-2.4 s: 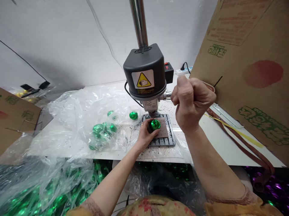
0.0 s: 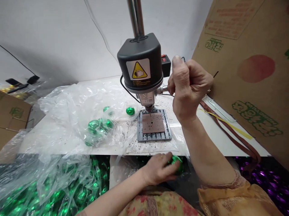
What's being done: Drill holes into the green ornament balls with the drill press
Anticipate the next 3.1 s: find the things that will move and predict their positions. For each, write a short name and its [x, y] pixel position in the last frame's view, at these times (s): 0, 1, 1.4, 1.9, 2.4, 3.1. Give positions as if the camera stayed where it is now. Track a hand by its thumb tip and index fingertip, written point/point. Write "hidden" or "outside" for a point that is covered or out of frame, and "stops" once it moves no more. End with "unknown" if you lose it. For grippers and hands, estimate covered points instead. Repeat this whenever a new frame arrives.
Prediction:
shiny green ornament ball: [130, 111] [126, 115] [143, 120] [150, 120] stops
left hand: [176, 171]/[179, 160] [134, 113]/[128, 108] [144, 119]/[143, 114] [154, 124]/[149, 116] [156, 123]/[151, 115] [156, 123]/[151, 115]
right hand: [173, 60]/[179, 90] [176, 62]/[177, 92] [176, 63]/[176, 92] [176, 62]/[176, 92] [175, 65]/[175, 94] [176, 91]/[182, 111]

